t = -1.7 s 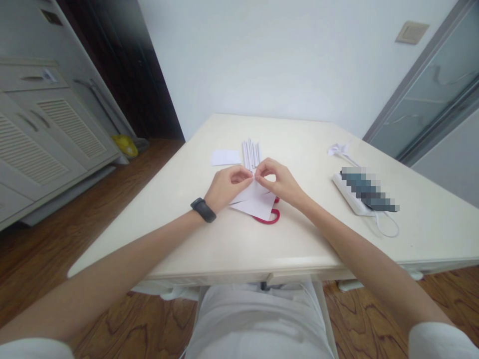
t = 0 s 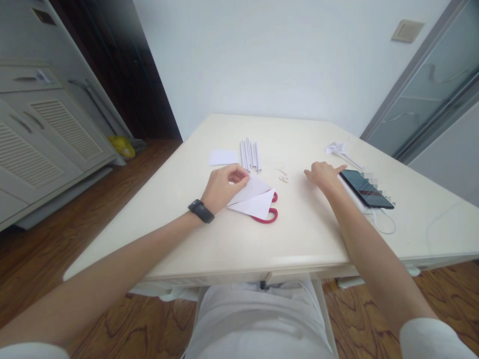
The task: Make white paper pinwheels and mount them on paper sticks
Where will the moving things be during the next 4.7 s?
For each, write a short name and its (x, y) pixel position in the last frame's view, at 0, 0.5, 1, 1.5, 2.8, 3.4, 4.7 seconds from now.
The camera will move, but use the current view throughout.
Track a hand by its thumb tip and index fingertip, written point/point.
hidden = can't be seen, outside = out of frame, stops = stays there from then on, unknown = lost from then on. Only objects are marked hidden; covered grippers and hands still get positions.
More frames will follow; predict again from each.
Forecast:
right hand: (307, 170)/(311, 173) (277, 171)/(274, 176) (257, 176)/(255, 178) stops

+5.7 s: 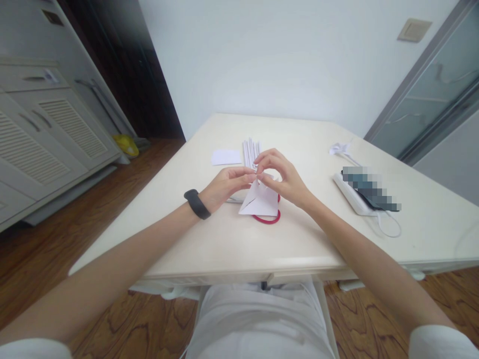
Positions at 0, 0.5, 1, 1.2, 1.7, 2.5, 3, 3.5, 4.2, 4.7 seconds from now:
left hand: (257, 177)/(262, 177) (256, 178)/(262, 176) (256, 179)/(261, 179) (256, 178)/(260, 179) (255, 179)/(255, 182) (255, 179)/(252, 181) (255, 185)/(248, 188) (255, 183)/(251, 185) (259, 186)/(252, 189) (257, 178)/(253, 180)
right hand: (261, 176)/(259, 176) (261, 176)/(258, 177) (259, 177)/(259, 178) (259, 176)/(258, 177) (258, 176)/(258, 176) (256, 177)/(255, 175) (255, 184)/(255, 181) (257, 181)/(256, 178) (266, 171)/(263, 173) (256, 179)/(256, 176)

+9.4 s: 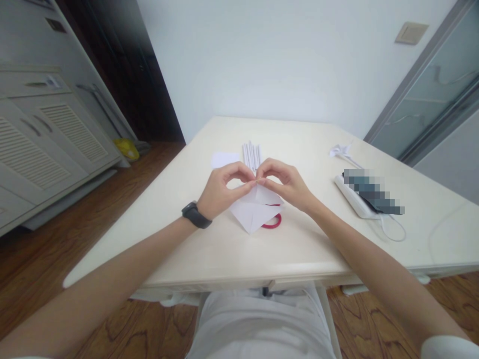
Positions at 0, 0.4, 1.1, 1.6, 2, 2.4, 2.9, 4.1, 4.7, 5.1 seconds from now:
white paper square with diagonal cuts: (254, 206) (255, 205) (246, 202) (245, 199) (244, 196) (243, 197) stops
left hand: (256, 183)/(255, 182) (259, 184)/(256, 182) (253, 183)/(256, 180) (253, 182)/(258, 176) (246, 166)/(249, 170) (248, 179)/(247, 177) (248, 180)/(247, 180) (249, 182)/(247, 181) (249, 181)/(246, 180) (249, 180)/(250, 175)
right hand: (261, 181)/(258, 182) (258, 180)/(259, 180) (264, 180)/(261, 180) (266, 180)/(265, 181) stops

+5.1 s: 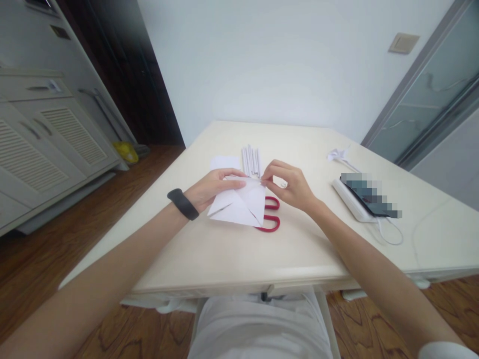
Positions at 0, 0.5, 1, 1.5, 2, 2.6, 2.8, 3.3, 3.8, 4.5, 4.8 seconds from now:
white paper square with diagonal cuts: (239, 202) (247, 192) (241, 183) (236, 175) (243, 171) (255, 199) (260, 205) (260, 220) (253, 218) (247, 218) (246, 216)
left hand: (248, 184)/(249, 178) (251, 187)/(256, 177) (248, 182)/(249, 170) (242, 176)/(240, 162) (223, 153)/(235, 156) (247, 175)/(251, 179) (252, 183)/(255, 187) (256, 195)/(252, 198) (253, 193)/(251, 196) (255, 194)/(254, 195) (256, 191)/(255, 193)
right hand: (268, 183)/(266, 187) (273, 174)/(272, 180) (269, 171)/(269, 166) (262, 177)/(260, 190) (266, 180)/(267, 183) (267, 176)/(266, 180) (265, 180)/(263, 184) (256, 192)/(254, 194) (258, 188)/(255, 192) (255, 194)/(257, 197) (257, 194)/(257, 197)

